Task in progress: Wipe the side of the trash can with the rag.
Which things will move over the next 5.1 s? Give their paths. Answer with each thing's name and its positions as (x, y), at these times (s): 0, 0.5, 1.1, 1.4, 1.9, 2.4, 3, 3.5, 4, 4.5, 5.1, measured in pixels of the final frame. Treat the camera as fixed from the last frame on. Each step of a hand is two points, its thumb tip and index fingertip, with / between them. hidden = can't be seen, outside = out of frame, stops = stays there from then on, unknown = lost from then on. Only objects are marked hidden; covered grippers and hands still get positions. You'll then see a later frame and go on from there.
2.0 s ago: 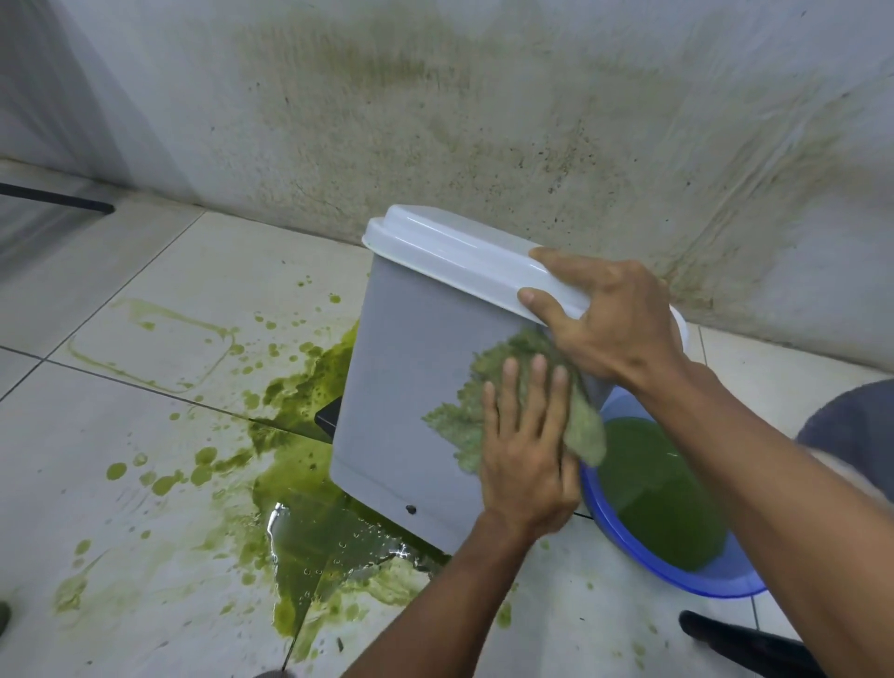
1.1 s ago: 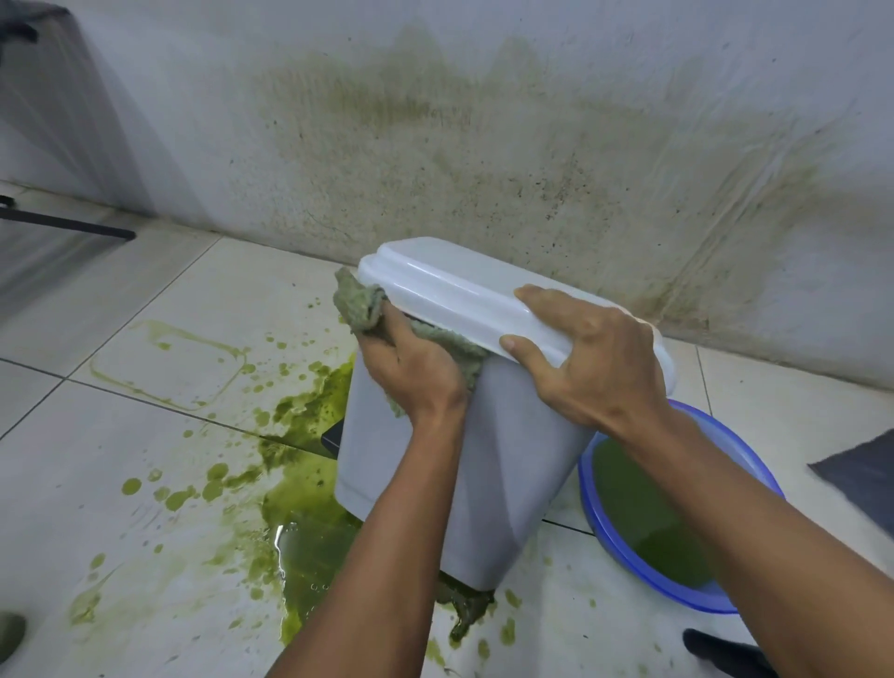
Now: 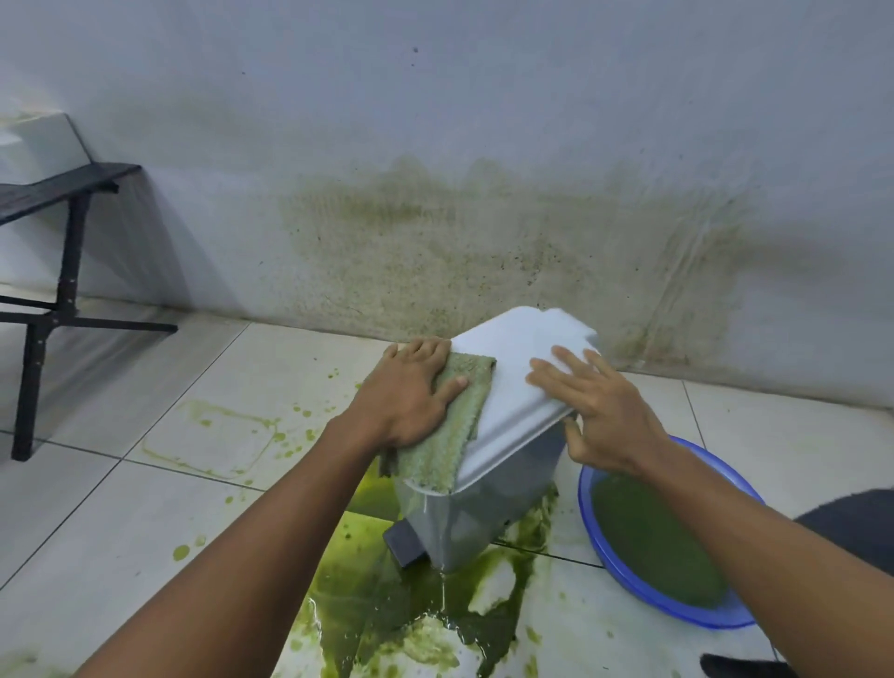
gray pedal trash can with white lid: (489, 440) (486, 438) (479, 450) (489, 432) (493, 403) (501, 401) (506, 398) (505, 396) (505, 398) (501, 396) (501, 382)
green rag: (444, 417) (463, 423) (473, 397) (444, 349) (486, 355) (501, 349) (517, 335) (527, 337) (524, 342) (505, 341) (504, 440)
left hand: (465, 372)/(447, 337) (447, 372)/(426, 340) (466, 357)/(463, 333) (407, 339)/(411, 313) (524, 376)/(518, 328) (523, 376)/(526, 332) (542, 343)/(548, 314) (552, 349)/(558, 317) (561, 359)/(561, 315) (529, 356)/(527, 312) (514, 477)/(548, 456)
right hand: (570, 420)/(532, 373) (525, 418)/(497, 365) (491, 452)/(490, 340) (521, 362)/(509, 297) (496, 279)/(508, 276) (510, 277)/(518, 275) (522, 275)/(524, 272) (533, 274)/(526, 270) (528, 279)/(528, 271) stops

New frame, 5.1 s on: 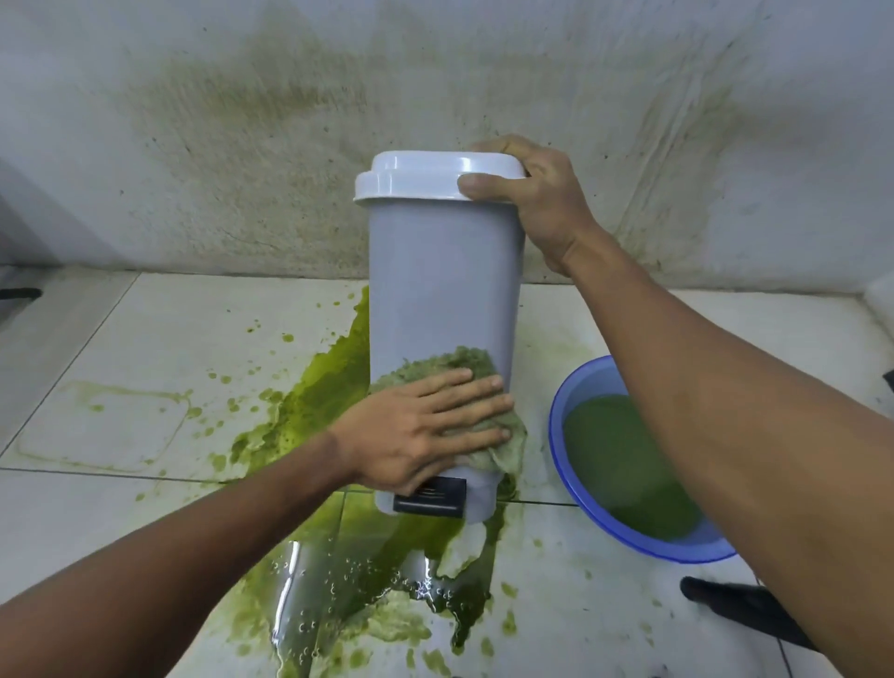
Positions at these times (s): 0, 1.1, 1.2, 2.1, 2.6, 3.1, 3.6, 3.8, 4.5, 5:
gray pedal trash can with white lid: (441, 328) (450, 322) (450, 325) (444, 329) (441, 328) (440, 333) (436, 339) (437, 345) (436, 348) (436, 352)
green rag: (454, 403) (423, 346) (419, 353) (413, 366) (459, 352) (413, 377) (352, 410) (350, 412) (363, 419) (422, 418)
left hand: (470, 447)/(511, 415) (419, 364)/(423, 320) (412, 373)/(413, 329) (419, 393)/(421, 340) (501, 362)/(484, 300) (437, 352)/(371, 335) (344, 406)/(320, 432) (344, 408)/(323, 428) (348, 408)/(332, 410) (459, 390)/(390, 387)
right hand: (463, 183)/(471, 165) (470, 171)/(480, 154) (472, 173)/(481, 157) (466, 178)/(476, 161) (462, 181)/(474, 164) (461, 187)/(472, 168) (457, 198)/(467, 173) (456, 202)/(465, 176) (453, 197)/(463, 175) (449, 202)/(459, 180)

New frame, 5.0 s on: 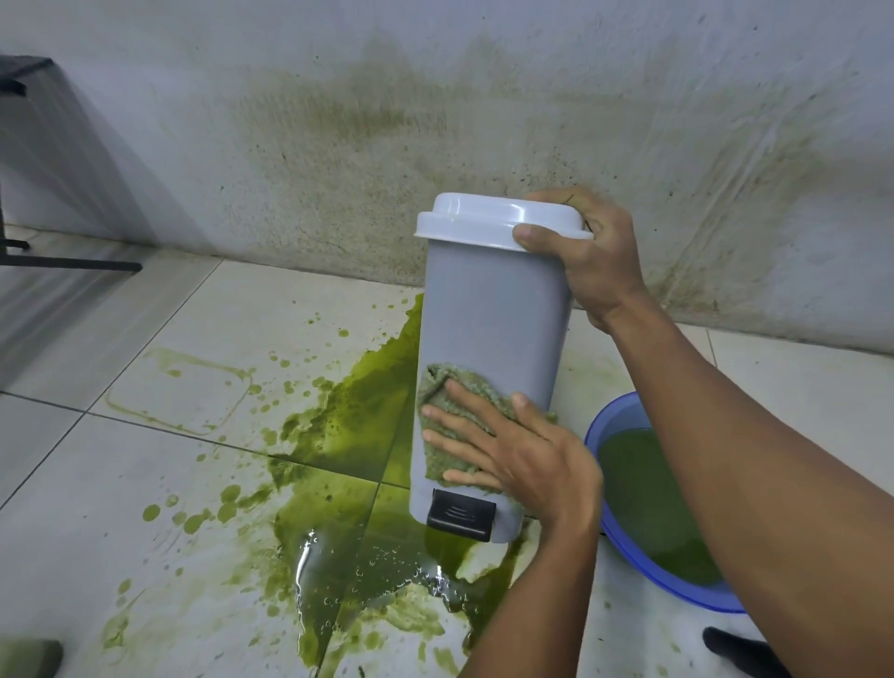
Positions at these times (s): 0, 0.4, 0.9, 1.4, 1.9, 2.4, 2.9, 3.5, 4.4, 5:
gray pedal trash can with white lid: (489, 361) (490, 356) (491, 356) (493, 357) (495, 364) (492, 385) (519, 402) (510, 395) (475, 403) (467, 369)
green rag: (468, 419) (461, 397) (514, 386) (517, 366) (449, 311) (482, 203) (484, 307) (462, 289) (443, 322) (446, 258)
left hand: (506, 398)/(443, 387) (498, 389)/(447, 357) (540, 434)/(573, 393) (540, 408)/(557, 352) (460, 326)/(418, 287) (485, 208)/(483, 171) (516, 291)/(507, 284) (485, 287)/(473, 248) (475, 320)/(462, 278) (460, 254)/(455, 238)
right hand: (519, 227)/(530, 208) (526, 225)/(540, 204) (523, 221)/(535, 204) (527, 221)/(536, 203) (526, 228)/(536, 205) (528, 260)/(532, 224) (577, 335)/(568, 312) (455, 419)/(520, 298) (541, 414)/(489, 304) (541, 314)/(516, 240)

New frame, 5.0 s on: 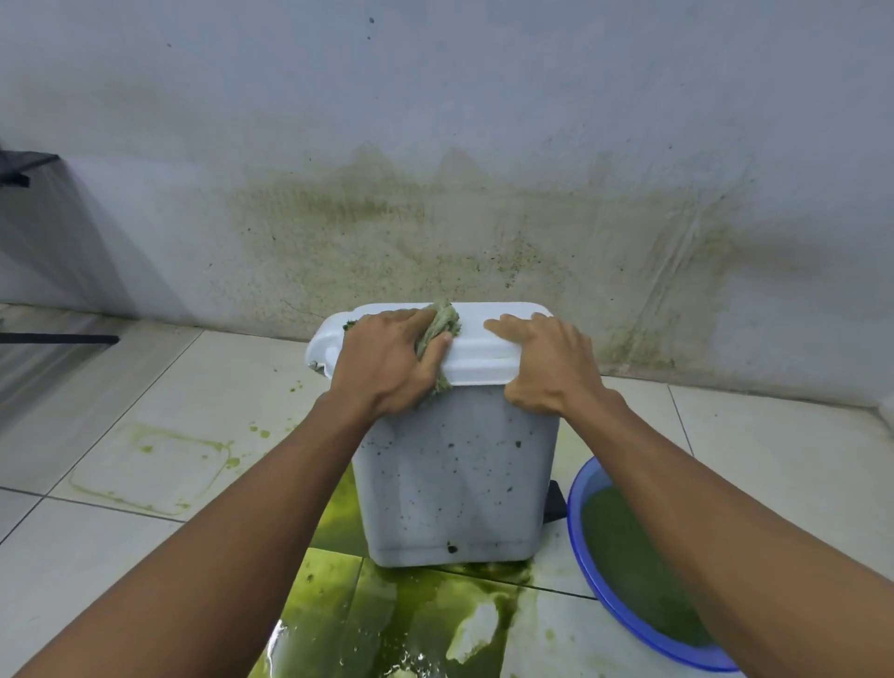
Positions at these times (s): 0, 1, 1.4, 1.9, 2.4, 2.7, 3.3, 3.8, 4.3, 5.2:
gray pedal trash can with white lid: (453, 436) (457, 482) (453, 491) (460, 483) stops
green rag: (430, 335) (434, 355) (417, 363) (419, 437) (483, 437) (419, 410) (474, 427) (515, 484) (529, 503) (525, 580)
left hand: (444, 333)/(437, 317) (449, 344)/(433, 344) (433, 377)/(421, 344) (449, 463)/(433, 415) (521, 456)/(511, 407) (459, 417)/(418, 375) (516, 441)/(493, 394) (543, 519)/(551, 475) (542, 537)/(564, 497) (508, 610)/(553, 580)
right hand: (517, 383)/(491, 318) (523, 398)/(500, 335) (484, 374)/(490, 344) (500, 368)/(516, 354) (513, 359)/(519, 354) (514, 363)/(513, 345) (517, 362)/(512, 345) (517, 372)/(515, 346) stops

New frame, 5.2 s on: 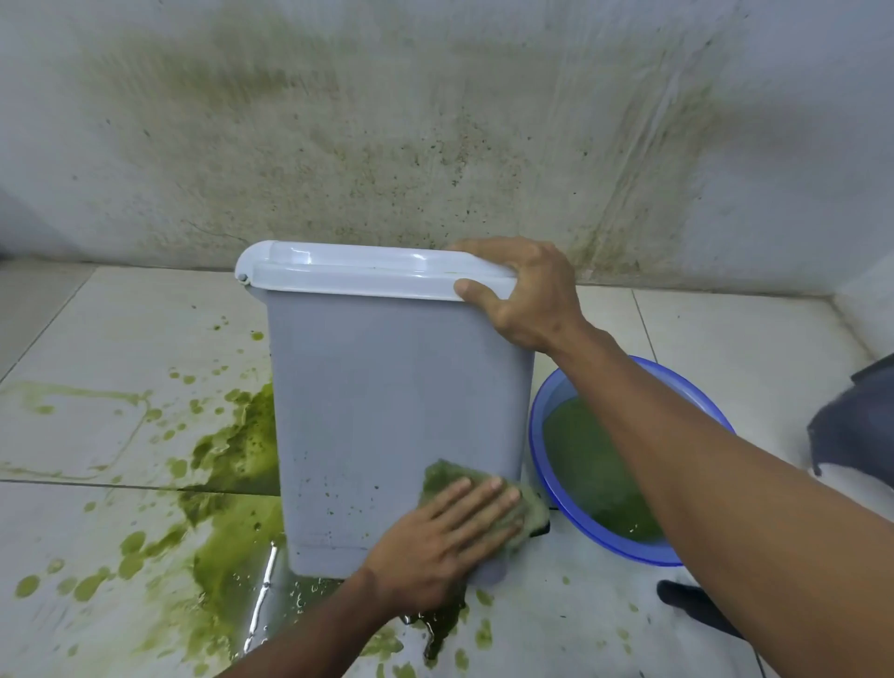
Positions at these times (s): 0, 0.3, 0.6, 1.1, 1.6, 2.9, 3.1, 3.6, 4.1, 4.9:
green rag: (483, 506) (422, 356) (403, 463) (344, 384) (384, 523) (315, 526) (312, 546) (344, 507) (363, 362) (378, 409)
left hand: (466, 537)/(512, 503) (421, 378)/(449, 326) (408, 490)/(434, 444) (351, 402)/(366, 350) (369, 553)/(408, 510) (332, 516)/(270, 505) (323, 519)/(268, 535) (368, 497)/(306, 484) (415, 360)/(364, 319) (413, 429)/(399, 374)
right hand: (460, 276)/(453, 245) (459, 278)/(453, 246) (458, 274)/(453, 244) (458, 277)/(454, 246) (458, 275)/(453, 246) (459, 288)/(456, 255) (459, 291)/(458, 256) (457, 293)/(455, 255) stops

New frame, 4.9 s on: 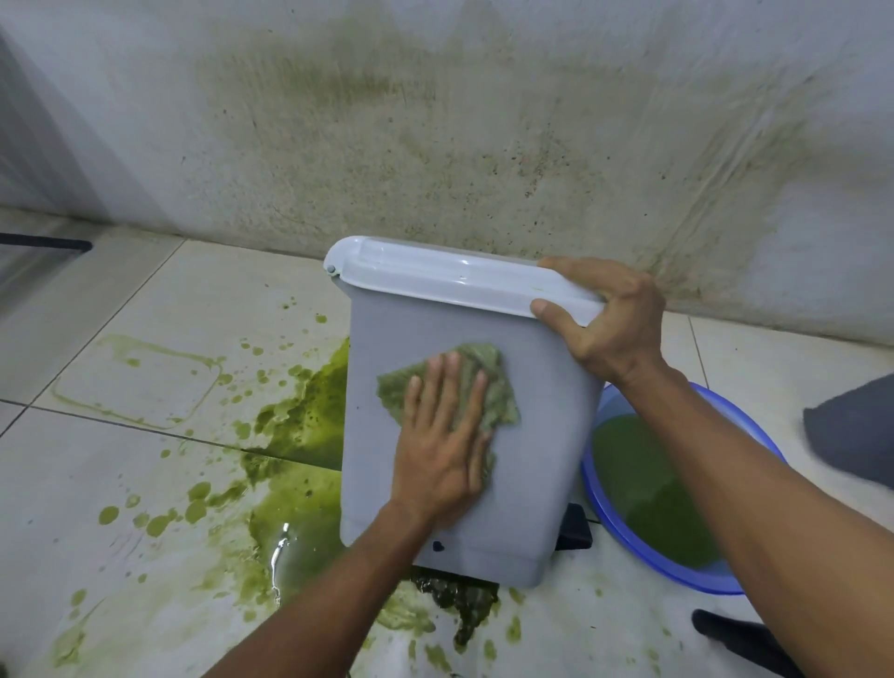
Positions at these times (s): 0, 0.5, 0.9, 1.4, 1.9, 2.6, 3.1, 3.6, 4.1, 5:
gray pedal trash can with white lid: (465, 408) (462, 412) (466, 412) (465, 413) (463, 416) (463, 454) (484, 475) (468, 476) (471, 485) (479, 494)
green rag: (451, 396) (518, 540) (403, 342) (436, 360) (333, 455) (431, 313) (330, 315) (511, 378) (504, 371) (373, 357)
left hand: (481, 419)/(475, 366) (489, 540)/(533, 519) (428, 378)/(401, 326) (480, 383)/(450, 331) (346, 462)/(321, 447) (499, 307)/(486, 277) (371, 349)/(364, 300) (568, 433)/(591, 377) (534, 412)/(541, 373) (382, 312)/(339, 282)
right hand: (540, 294)/(544, 261) (538, 298)/(544, 263) (540, 302)/(543, 266) (538, 302)/(544, 267) (538, 309)/(544, 273) (548, 345)/(548, 306) (596, 336)/(554, 322) (612, 335)/(558, 318) (615, 334)/(558, 324) (585, 379)/(560, 348)

